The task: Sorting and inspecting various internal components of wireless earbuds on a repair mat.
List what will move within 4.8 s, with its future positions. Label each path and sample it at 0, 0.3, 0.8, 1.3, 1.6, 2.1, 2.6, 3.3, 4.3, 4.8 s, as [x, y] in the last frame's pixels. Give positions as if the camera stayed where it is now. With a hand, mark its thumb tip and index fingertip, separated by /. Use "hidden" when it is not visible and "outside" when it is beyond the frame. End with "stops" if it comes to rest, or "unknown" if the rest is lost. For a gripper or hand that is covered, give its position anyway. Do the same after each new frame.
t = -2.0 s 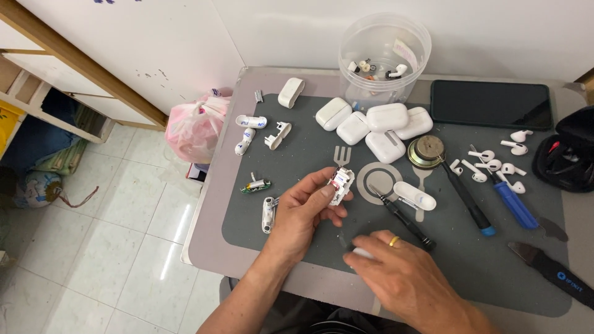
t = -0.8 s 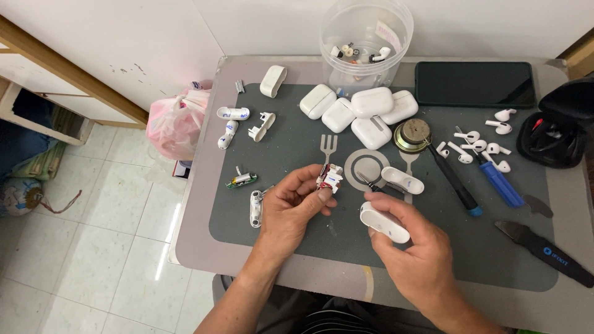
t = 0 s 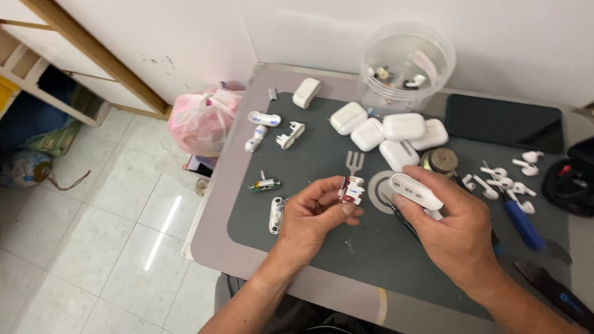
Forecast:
earbud case internal assembly with red wires: [351, 190] [351, 190] [354, 191] [354, 194] [362, 200] [376, 218] [359, 201] hidden hidden [410, 225]
white charging case bottom shell: [415, 191] [406, 202] [415, 195] [408, 197] [404, 196] [401, 199] [397, 201] [411, 215] [403, 223] [402, 223]
left hand: [352, 206]/[352, 182] [353, 206]/[354, 184] [355, 209]/[355, 184] [355, 209]/[349, 189] [352, 206]/[354, 193] [368, 217]/[367, 209] [361, 210]/[356, 193] [408, 214]/[432, 210] [415, 230]/[426, 216] [417, 240]/[422, 213]
right hand: [398, 199]/[406, 170] [393, 206]/[400, 185] [401, 203]/[412, 177] [397, 204]/[406, 180] [395, 204]/[402, 181] [397, 206]/[401, 183] [394, 207]/[403, 186] [394, 216]/[397, 192] [394, 225]/[385, 200] [395, 227]/[388, 206]

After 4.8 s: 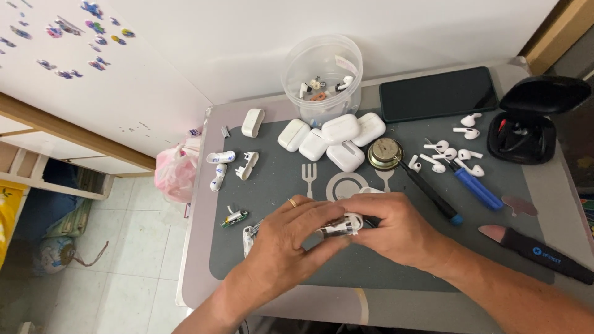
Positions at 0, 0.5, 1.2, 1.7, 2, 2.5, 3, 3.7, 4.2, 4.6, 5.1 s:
earbud case internal assembly with red wires: [338, 227] [338, 238] [331, 219] [332, 224] [334, 218] [341, 202] [340, 209] hidden hidden hidden [322, 242]
white charging case bottom shell: [349, 223] [345, 217] [344, 220] [342, 222] [343, 217] [343, 208] [344, 209] [346, 206] [356, 210] [346, 237] [324, 241]
left hand: [348, 239]/[344, 213] [331, 240]/[327, 225] [331, 228]/[331, 210] [326, 231]/[310, 235] [328, 227]/[326, 212] [334, 231]/[332, 193] [338, 224]/[338, 191] [334, 215]/[342, 200] [317, 229]/[321, 212] [310, 252]/[317, 237] [314, 244]/[317, 230]
right hand: [345, 228]/[331, 210] [351, 224]/[334, 203] [339, 240]/[331, 211] [342, 236]/[330, 212] [347, 233]/[333, 210] [348, 223]/[337, 213] [352, 203]/[334, 198] [346, 219]/[338, 196] [357, 221]/[348, 199] [350, 245]/[338, 230] [325, 249]/[318, 228]

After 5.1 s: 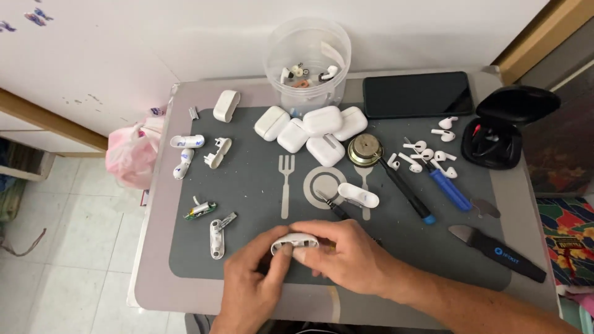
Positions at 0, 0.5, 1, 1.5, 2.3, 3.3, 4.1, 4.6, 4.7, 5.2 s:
white charging case bottom shell: [295, 241] [286, 211] [303, 212] stops
white charging case lid: [358, 195] [346, 194] [359, 180] [350, 190] [350, 181] [357, 176] [360, 178] [358, 180] [358, 178] [358, 174]
white inner lid insert with two holes: [217, 239] [217, 239] [206, 234] [211, 239] [220, 247] [331, 164] [340, 179] [340, 177] stops
small metal hinge strip: [228, 219] [228, 219] [224, 230] [223, 235] [215, 215] stops
left hand: [286, 247]/[289, 231] [264, 248]/[256, 227] [202, 243]/[199, 237] [199, 248]/[204, 242] [226, 253]/[221, 228] [328, 163]/[333, 157] [336, 180]/[344, 164] [336, 182]/[346, 162] [335, 185]/[346, 161] [338, 187]/[345, 158]
right hand: [298, 253]/[290, 229] [348, 204]/[339, 175] [360, 193]/[351, 159] [351, 200]/[344, 166] [348, 197]/[350, 164] [355, 182]/[350, 154] [357, 187]/[356, 155] [358, 186]/[354, 154] [358, 184]/[355, 153] [359, 180]/[361, 145]

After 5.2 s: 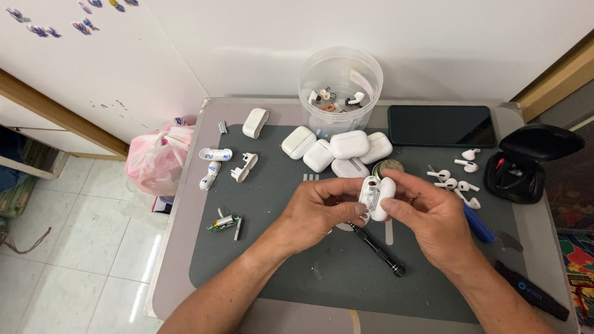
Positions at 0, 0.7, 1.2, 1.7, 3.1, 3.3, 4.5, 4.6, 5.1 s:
right hand: [385, 205]/[387, 171] [381, 209]/[384, 178] [377, 213]/[381, 181] [379, 211]/[384, 179] [388, 205]/[381, 182] [383, 207]/[381, 179] [381, 214]/[384, 183] [381, 215]/[384, 184] [379, 213]/[380, 180]

